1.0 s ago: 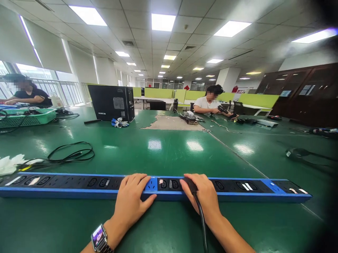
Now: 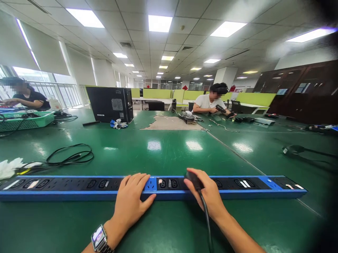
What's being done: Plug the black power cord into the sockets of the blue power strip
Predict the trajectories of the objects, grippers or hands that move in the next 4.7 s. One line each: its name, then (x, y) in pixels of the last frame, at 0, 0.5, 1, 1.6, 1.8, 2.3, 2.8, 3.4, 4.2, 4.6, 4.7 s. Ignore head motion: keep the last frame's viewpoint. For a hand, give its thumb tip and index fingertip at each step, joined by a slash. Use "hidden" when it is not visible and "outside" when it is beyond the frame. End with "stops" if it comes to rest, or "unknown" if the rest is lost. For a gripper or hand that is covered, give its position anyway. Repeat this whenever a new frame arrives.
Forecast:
black power cord with plug: (203, 201) (265, 205) (266, 220) (237, 219) (206, 209) (198, 209) stops
right hand: (187, 178)/(188, 169) (233, 175)/(231, 173) (225, 178)/(226, 173) (200, 176)/(201, 174) (180, 173)/(183, 175) (178, 181)/(181, 176) (181, 182)/(181, 176) stops

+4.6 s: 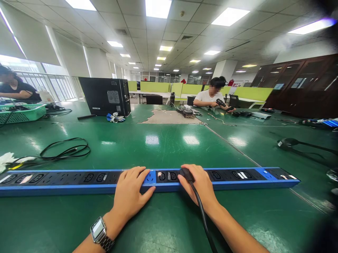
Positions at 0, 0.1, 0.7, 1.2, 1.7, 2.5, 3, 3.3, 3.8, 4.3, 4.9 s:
black power cord with plug: (199, 198) (199, 198) (241, 193) (254, 195) (255, 199) (256, 205) (256, 204) (261, 203) (189, 199) (167, 198) (152, 200)
left hand: (151, 185)/(150, 171) (151, 185)/(150, 171) (151, 184)/(150, 171) (150, 184)/(150, 172) (150, 184)/(150, 172) (150, 184)/(150, 172) (150, 184)/(150, 172) (151, 184)/(150, 172) (150, 184)/(150, 169) (148, 184)/(144, 164) (150, 184)/(148, 165)
right hand: (180, 175)/(181, 169) (180, 175)/(181, 169) (215, 160)/(213, 157) (223, 163)/(221, 164) (225, 168)/(221, 166) (227, 179)/(228, 171) (232, 181)/(233, 171) (235, 173)/(236, 167) (166, 173)/(172, 170) (148, 172)/(154, 170) (163, 184)/(169, 166)

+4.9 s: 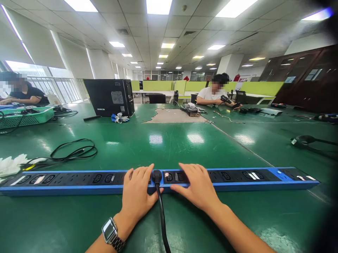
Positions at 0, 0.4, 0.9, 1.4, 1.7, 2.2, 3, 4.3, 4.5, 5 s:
black power cord with plug: (161, 202) (160, 203) (161, 203) (160, 203) (160, 203) (145, 200) (109, 201) stops
left hand: (157, 185)/(155, 166) (154, 182)/(159, 168) (152, 183)/(159, 169) (150, 181)/(159, 169) (150, 182)/(159, 170) (134, 173)/(136, 162) (117, 180)/(120, 170) (124, 185)/(122, 169) stops
right hand: (171, 186)/(176, 167) (178, 189)/(179, 170) stops

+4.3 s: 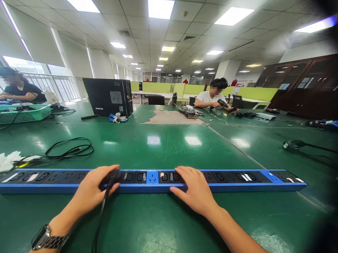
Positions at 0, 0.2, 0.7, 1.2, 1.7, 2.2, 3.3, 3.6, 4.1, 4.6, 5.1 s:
black power cord with plug: (104, 200) (104, 200) (104, 200) (104, 200) (104, 200) (98, 197) (148, 201) (145, 198) (151, 201) (151, 208) (151, 208)
left hand: (119, 184)/(118, 168) (119, 183)/(118, 170) (119, 182)/(118, 171) (118, 182)/(117, 170) (118, 181)/(117, 171) (114, 175)/(111, 165) (153, 181)/(152, 172) (153, 178)/(151, 169) (150, 184)/(157, 171) (150, 186)/(149, 171) (151, 187)/(149, 169)
right hand: (173, 187)/(174, 170) (173, 186)/(174, 170) (173, 187)/(174, 171) (173, 186)/(174, 171) (173, 186)/(174, 171) (173, 187)/(174, 170) (172, 187)/(174, 168) (170, 191)/(174, 160) (169, 192)/(168, 173) (167, 188)/(168, 172) (165, 183)/(168, 172)

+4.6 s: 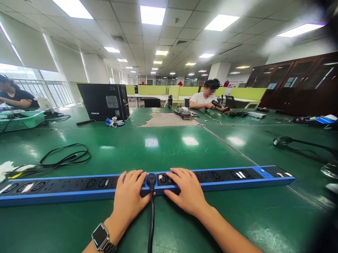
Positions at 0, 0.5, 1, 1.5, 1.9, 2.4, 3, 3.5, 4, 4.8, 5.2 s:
black power cord with plug: (153, 205) (153, 205) (153, 205) (153, 205) (149, 221) (159, 217) (205, 213) (201, 214) (197, 216) stops
right hand: (166, 190)/(166, 174) (163, 185)/(166, 174) (168, 182)/(168, 176) (166, 178)/(166, 173) (151, 186)/(154, 174) (157, 179)/(159, 170) (192, 171)/(191, 174) (186, 174)/(185, 174) (184, 178)/(185, 174) stops

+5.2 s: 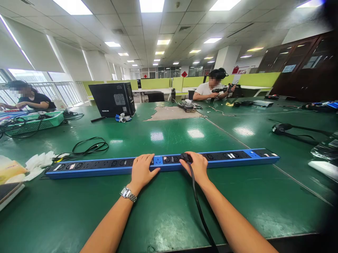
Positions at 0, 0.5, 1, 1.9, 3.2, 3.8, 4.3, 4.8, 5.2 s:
black power cord with plug: (194, 187) (194, 187) (194, 187) (194, 186) (194, 187) (189, 187) (181, 190) (179, 192) (169, 191)
left hand: (158, 167)/(156, 155) (158, 167)/(156, 155) (158, 167)/(156, 156) (158, 167)/(156, 156) (158, 168)/(156, 157) (158, 167)/(156, 157) (164, 170)/(163, 158) (163, 170)/(168, 160) (155, 163)/(157, 155)
right hand: (182, 159)/(185, 154) (182, 159)/(185, 155) (182, 159)/(185, 154) (182, 159)/(185, 153) (181, 158)/(185, 156) (177, 160)/(180, 153) (170, 168)/(167, 159) stops

